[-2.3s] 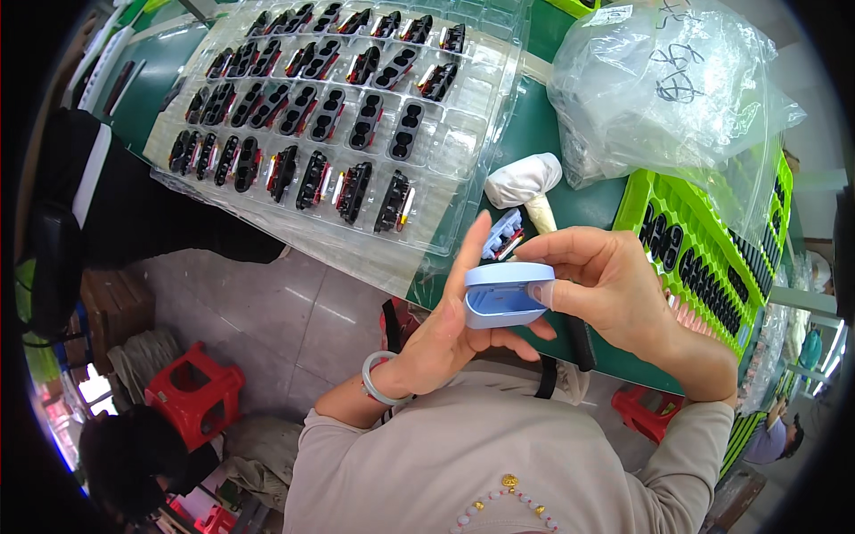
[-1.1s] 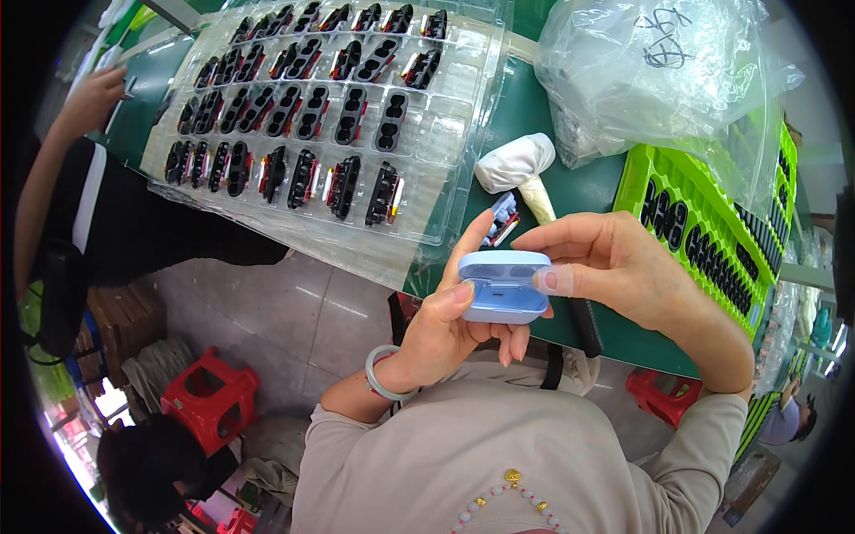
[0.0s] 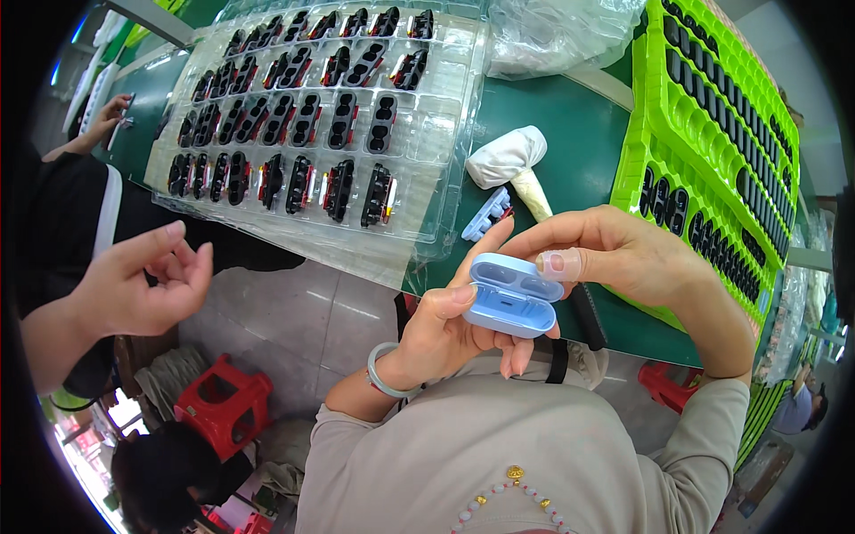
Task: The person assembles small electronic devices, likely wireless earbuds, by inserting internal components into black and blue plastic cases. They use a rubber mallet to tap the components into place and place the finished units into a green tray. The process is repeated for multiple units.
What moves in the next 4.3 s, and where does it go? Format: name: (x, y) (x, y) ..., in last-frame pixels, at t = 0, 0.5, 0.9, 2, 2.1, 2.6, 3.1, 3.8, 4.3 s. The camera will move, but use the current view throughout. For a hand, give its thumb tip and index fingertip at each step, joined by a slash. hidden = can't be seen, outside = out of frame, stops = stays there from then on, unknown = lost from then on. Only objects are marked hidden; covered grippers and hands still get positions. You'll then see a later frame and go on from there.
light blue earbud case: (513, 295) (511, 302) (512, 298) (86, 57) stops
light blue case insert with circuit board: (488, 214) (488, 214) (488, 214) (488, 214) (488, 214) (326, 88) (171, 114) (159, 113) (138, 112)
left hand: (474, 275)/(510, 223) (485, 288)/(506, 227) (497, 277)/(522, 221) (294, 144)/(287, 100) (376, 164)/(323, 104) (349, 125)/(321, 85) (176, 123)/(170, 122) (209, 43)/(200, 38) outside
right hand: (546, 263)/(513, 267) (535, 291)/(515, 281) (539, 273)/(509, 278) (555, 248)/(540, 234) (555, 248)/(543, 232) (611, 256)/(597, 243) (584, 262)/(566, 247) (612, 246)/(596, 232) (682, 268)/(668, 253)

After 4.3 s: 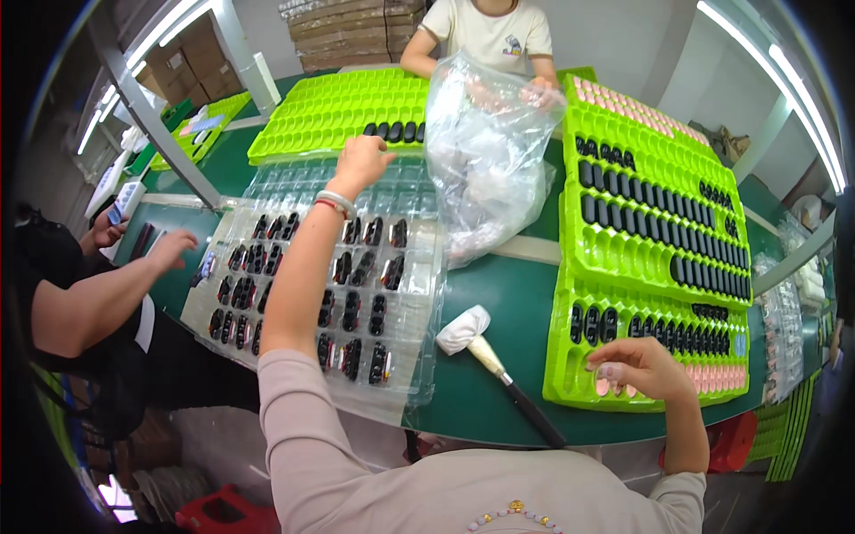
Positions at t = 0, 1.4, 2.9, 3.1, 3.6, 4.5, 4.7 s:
black earbud case body: (370, 132) (428, 354) (663, 319) (627, 353) (581, 357) (580, 350) (567, 355)
black earbud case lid: hidden (697, 190) (678, 323) (621, 337) (591, 345) (585, 340) (570, 349)
left hand: (395, 159)/(385, 156) (424, 351)/(419, 332) (636, 280)/(643, 303) (601, 325)/(603, 319) (581, 369)/(579, 340) (553, 333)/(557, 310) (550, 324)/(565, 333)
right hand: (603, 371)/(593, 364) (695, 193)/(707, 192) (669, 355)/(682, 340) (617, 370)/(630, 353) (587, 383)/(602, 365) (579, 375)/(595, 360) (574, 386)/(586, 369)

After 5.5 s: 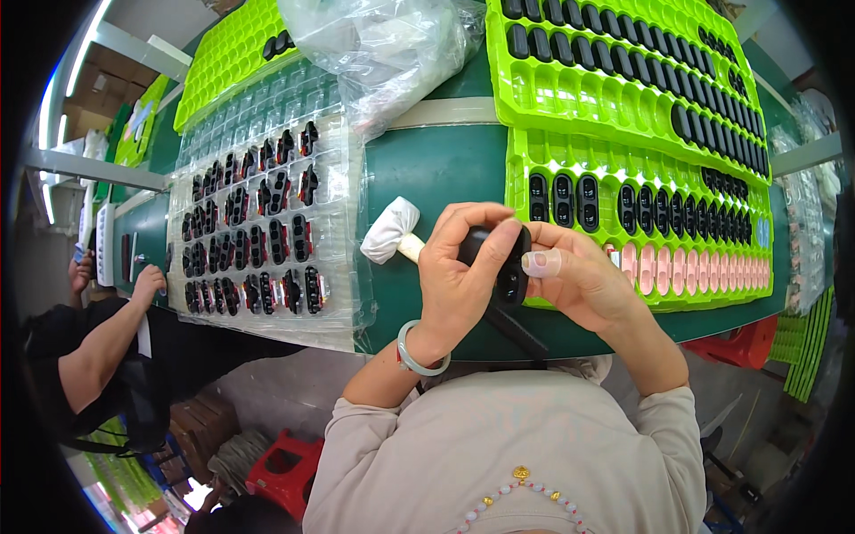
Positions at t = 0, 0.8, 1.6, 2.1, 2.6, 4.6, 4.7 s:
black earbud case body: (478, 254) (521, 273) (514, 279) (501, 269) (457, 254) (285, 92) (281, 89)
black earbud case lid: (512, 267) (552, 264) (545, 274) (529, 263) (490, 241) (292, 106) (290, 103)
left hand: (497, 222)/(502, 207) (515, 265)/(529, 234) (510, 273)/(518, 241) (500, 276)/(504, 234) (434, 245)/(459, 215) (287, 118)/(282, 108) (281, 117)/(276, 107)
right hand: (531, 257)/(506, 239) (562, 261)/(542, 239) (551, 283)/(540, 247) (533, 275)/(526, 241) (496, 231)/(471, 210) (349, 155)/(334, 128) (366, 170)/(350, 142)

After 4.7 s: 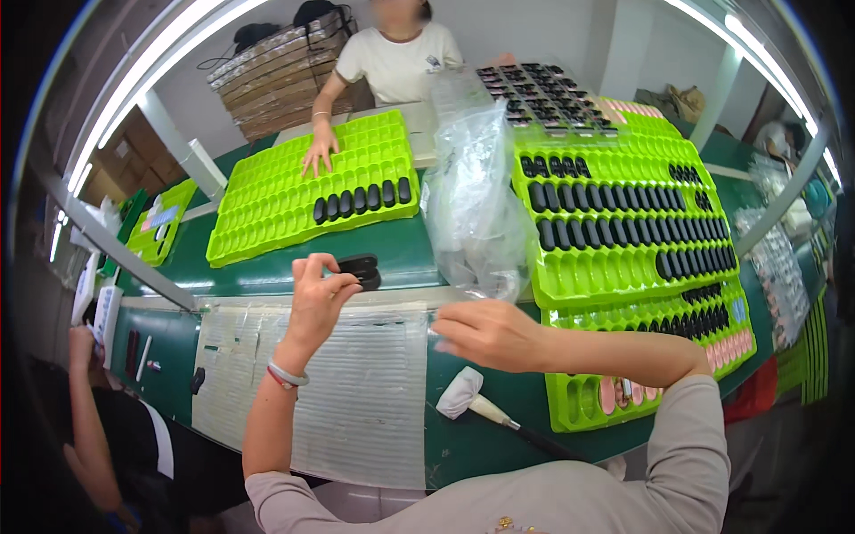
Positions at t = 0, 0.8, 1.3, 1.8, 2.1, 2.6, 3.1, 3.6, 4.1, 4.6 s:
black earbud case body: (357, 266) (358, 276) (369, 278) (380, 282) (375, 273) (343, 238) (379, 167) hidden hidden hidden
black earbud case lid: (365, 280) (366, 289) (378, 294) (388, 295) (383, 286) (351, 250) (384, 177) hidden hidden hidden
left hand: (355, 291)/(352, 282) (355, 297)/(350, 291) (368, 298)/(363, 290) (376, 304)/(369, 296) (374, 295)/(370, 287) (345, 257)/(341, 250) (380, 179)/(377, 177) (377, 171)/(375, 174) (372, 171)/(368, 172) (486, 139)/(477, 124)
right hand: (448, 350)/(439, 329) (665, 293)/(668, 281) (670, 295)/(676, 284) (661, 398)/(674, 348) (661, 404)/(676, 350) (667, 412)/(683, 357) (687, 407)/(706, 359) (678, 402)/(693, 365) (711, 277)/(714, 268) (695, 215)/(697, 215)

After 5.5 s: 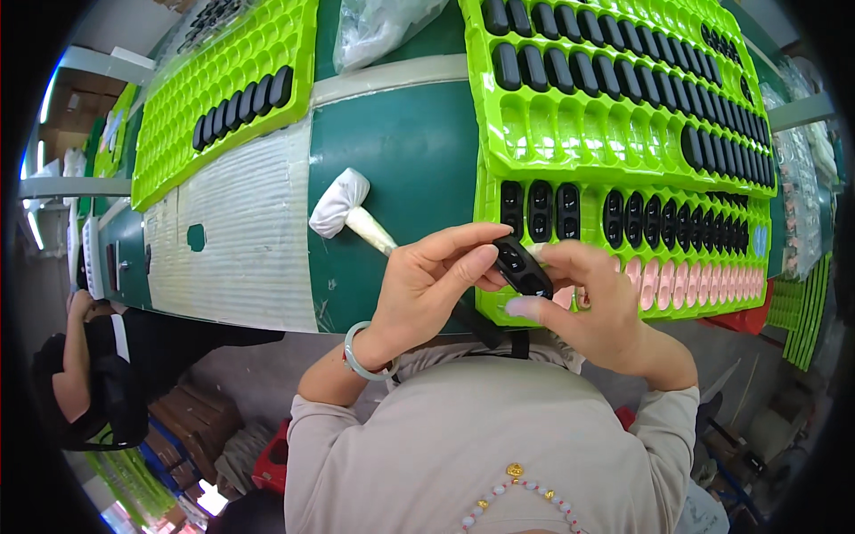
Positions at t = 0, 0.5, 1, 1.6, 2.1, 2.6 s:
black earbud case lid: (522, 267) (522, 289) (549, 273) (555, 270) (704, 249) (676, 259)
black earbud case body: (692, 147) (692, 147) (692, 147) (692, 147) (694, 156) (654, 197)
left hand: (488, 256)/(503, 230) (498, 269)/(509, 243) (533, 301)/(538, 253) (537, 287)/(545, 249) (685, 146)/(701, 152) (621, 174)/(650, 164)
right hand: (521, 314)/(540, 253) (539, 290)/(507, 266) (564, 282)/(533, 256) (570, 278)/(535, 256) (718, 258)/(698, 233) (693, 266)/(667, 232)

